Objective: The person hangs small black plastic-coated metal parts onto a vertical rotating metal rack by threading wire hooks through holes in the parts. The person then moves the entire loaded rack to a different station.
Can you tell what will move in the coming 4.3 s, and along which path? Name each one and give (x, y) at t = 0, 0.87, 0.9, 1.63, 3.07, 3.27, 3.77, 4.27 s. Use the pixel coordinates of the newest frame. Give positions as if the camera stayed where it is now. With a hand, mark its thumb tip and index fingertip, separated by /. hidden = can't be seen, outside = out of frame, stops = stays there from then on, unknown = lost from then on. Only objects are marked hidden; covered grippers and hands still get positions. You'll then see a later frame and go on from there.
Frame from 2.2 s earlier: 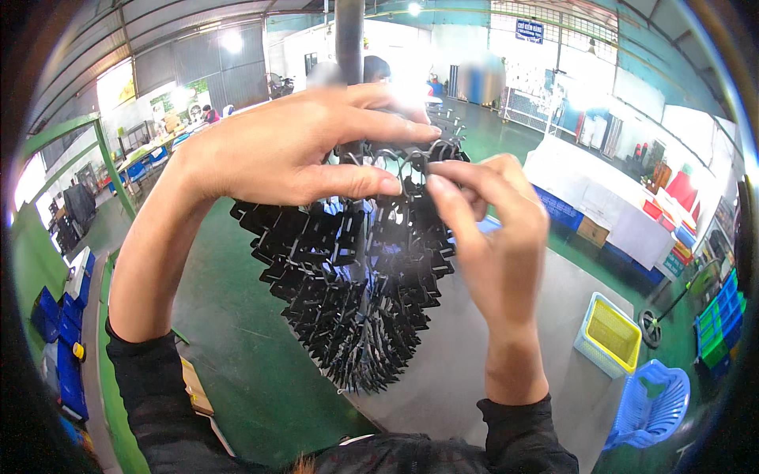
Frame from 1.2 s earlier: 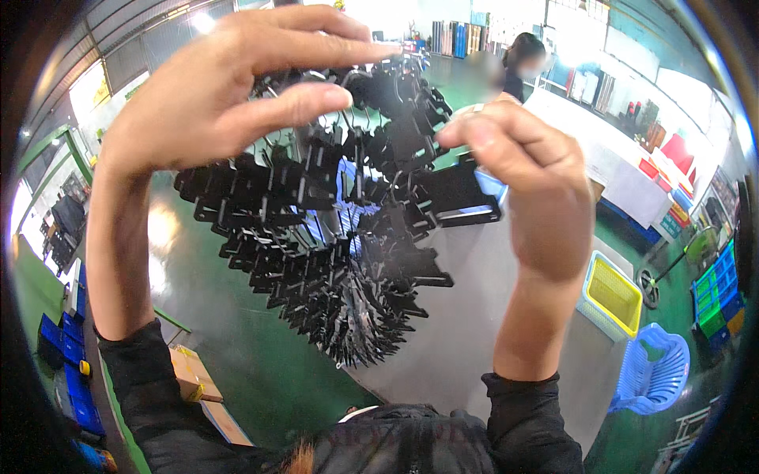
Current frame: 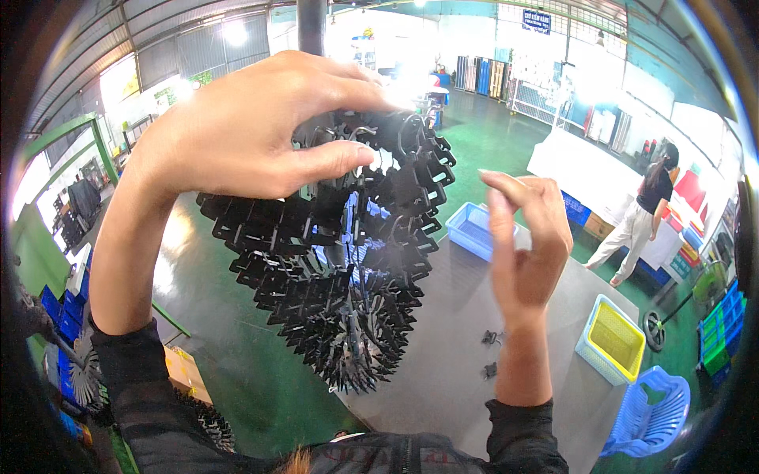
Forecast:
metal hanging rack with central pole: (338, 243) (338, 261) (336, 262) (327, 243) (332, 258) (334, 252) (328, 259) (317, 252)
chain of black metal parts: hidden (413, 294) (418, 300) (527, 329) (530, 326) hidden hidden hidden
chain of black metal parts: hidden hidden hidden hidden hidden hidden (397, 263) (458, 296)
left hand: (340, 151)/(385, 102) (375, 145)/(427, 110) (372, 144)/(425, 109) (336, 121)/(377, 95) (292, 108)/(345, 84) (283, 125)/(341, 73) (318, 115)/(367, 99) (307, 102)/(353, 87)
right hand: (489, 198)/(493, 177) (450, 171)/(439, 180) (458, 180)/(446, 186) (550, 278)/(556, 281) (558, 192)/(558, 194) (539, 247)/(547, 247) (406, 159)/(416, 140) (525, 145)/(518, 152)

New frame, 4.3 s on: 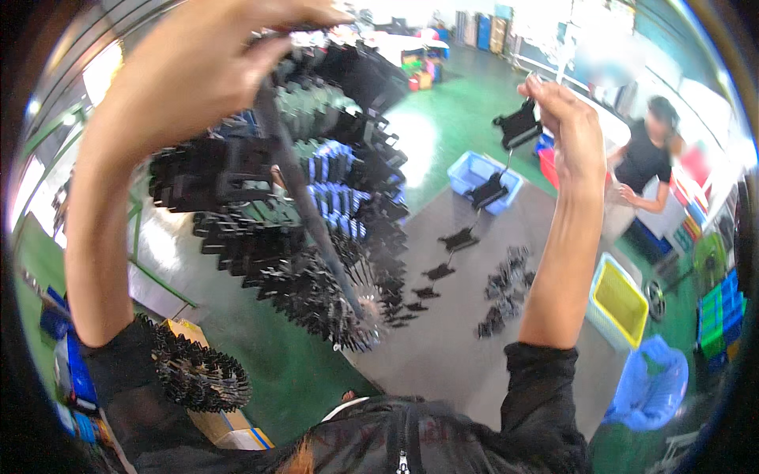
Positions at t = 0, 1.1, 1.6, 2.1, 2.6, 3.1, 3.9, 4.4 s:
metal hanging rack with central pole: (296, 190) (297, 184) (307, 187) (319, 187) (295, 172) (315, 186) hidden hidden
chain of black metal parts: hidden (380, 185) (479, 243) (548, 297) hidden hidden hidden hidden
chain of black metal parts: hidden hidden hidden hidden hidden (395, 203) (491, 264) (540, 287)
left hand: (279, 30)/(330, 11) (308, 42)/(357, 16) (263, 37)/(307, 15) (241, 45)/(293, 4) (297, 39)/(345, 8) (287, 39)/(347, 18) unknown
right hand: (524, 79)/(517, 88) (375, 62)/(384, 51) (577, 111)/(568, 111) (586, 243)/(594, 244) (400, 72)/(403, 57) (398, 57)/(386, 68) (595, 139)/(585, 134) (597, 245)/(604, 248)

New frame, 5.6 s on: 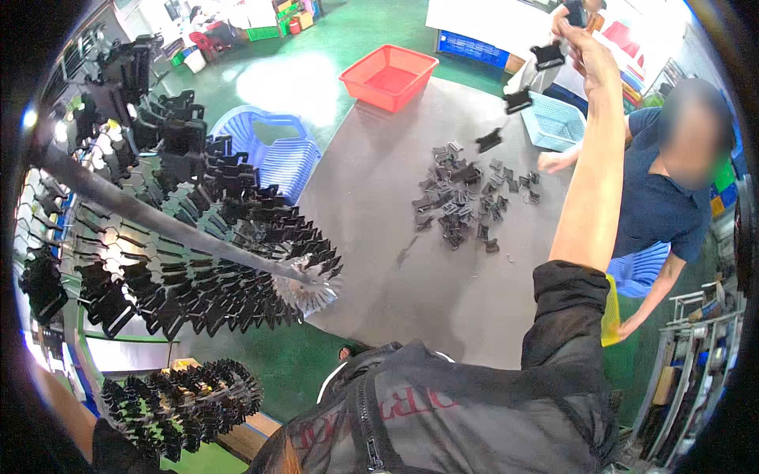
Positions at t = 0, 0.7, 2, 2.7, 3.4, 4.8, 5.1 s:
metal hanging rack with central pole: hidden (122, 217) (108, 214) (102, 248) (96, 265) hidden (118, 255)
chain of black metal parts: (468, 172) (439, 200) hidden hidden hidden hidden hidden
chain of black metal parts: hidden hidden hidden (195, 186) (495, 197) hidden hidden
right hand: (559, 16)/(553, 26) (418, 100)/(421, 89) (510, 125)/(517, 124) (141, 56)/(149, 53) (538, 121)/(544, 121) (550, 71)/(553, 73) (501, 101)/(504, 97)

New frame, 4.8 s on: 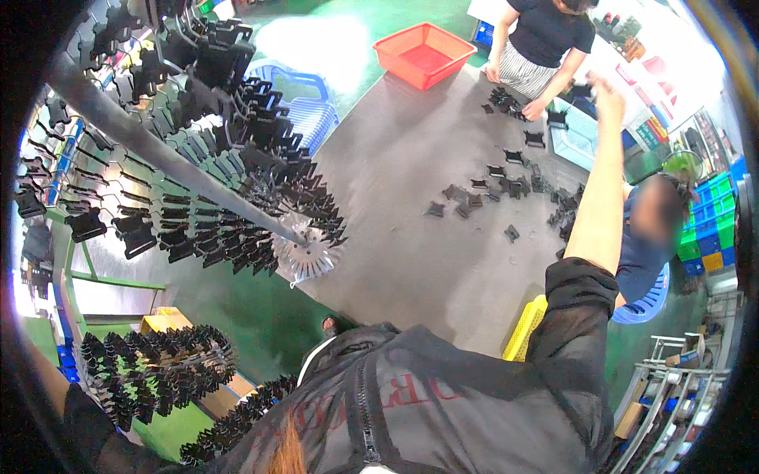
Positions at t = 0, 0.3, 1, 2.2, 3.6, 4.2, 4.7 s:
metal hanging rack with central pole: hidden (106, 179) (94, 185) hidden (58, 202) (94, 183) (89, 201)
chain of black metal parts: hidden hidden (213, 136) (480, 169) hidden hidden hidden
chain of black metal parts: hidden hidden hidden hidden (423, 180) (475, 220) hidden
right hand: (594, 83)/(595, 86) (541, 100)/(544, 97) unknown

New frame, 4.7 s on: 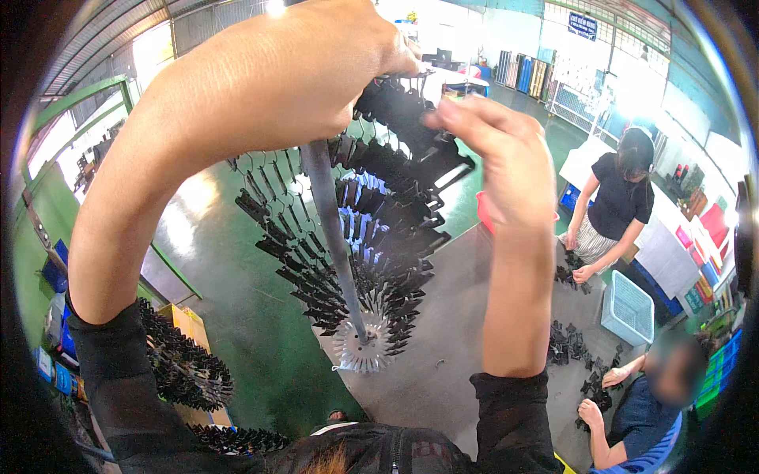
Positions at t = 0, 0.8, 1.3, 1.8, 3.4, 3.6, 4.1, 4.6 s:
metal hanging rack with central pole: (332, 231) (350, 231) (342, 234) (338, 224) (359, 208) (356, 202) (337, 226) (319, 236)
chain of black metal parts: (425, 237) (551, 341) hidden hidden hidden hidden hidden hidden
chain of black metal parts: hidden hidden (424, 242) (462, 273) hidden hidden hidden hidden
chain of black metal parts: hidden hidden hidden hidden (552, 329) (533, 327) hidden hidden
chain of black metal parts: hidden hidden hidden hidden hidden hidden (424, 234) (415, 265)
left hand: (350, 71)/(414, 59) (376, 79)/(436, 54) (362, 74)/(425, 63) (355, 73)/(414, 53) (314, 74)/(354, 50) (321, 75)/(383, 46) (349, 74)/(404, 55) (333, 91)/(371, 87)
right hand: (454, 110)/(442, 115) (588, 227)/(596, 220) (422, 101)/(427, 105) (490, 112)/(482, 121) (604, 255)/(608, 253) (561, 293)/(568, 286) (436, 108)/(438, 105) (467, 106)/(447, 111)

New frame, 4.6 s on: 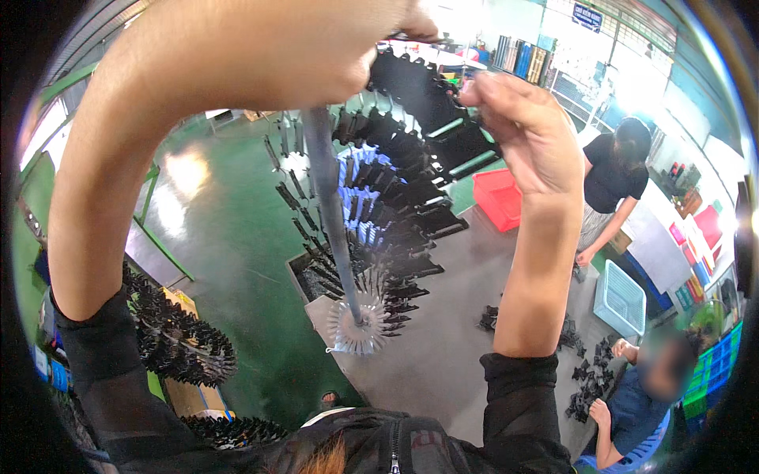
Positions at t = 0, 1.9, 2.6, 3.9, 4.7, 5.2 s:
metal hanging rack with central pole: (332, 207) (324, 181) (332, 192) (324, 188) (343, 188) hidden
chain of black metal parts: hidden hidden hidden (455, 242) (450, 241) (511, 274)
chain of black metal parts: hidden hidden hidden hidden (423, 208) (490, 269)
left hand: (357, 52)/(394, 53) (306, 34)/(363, 13) (345, 51)/(373, 33) (342, 53)/(408, 28) (355, 37)/(376, 28) unknown
right hand: (487, 83)/(464, 87) (577, 202)/(580, 209) (452, 99)/(457, 87) (465, 72)/(462, 74) (467, 73)/(441, 76) (591, 128)/(585, 126)

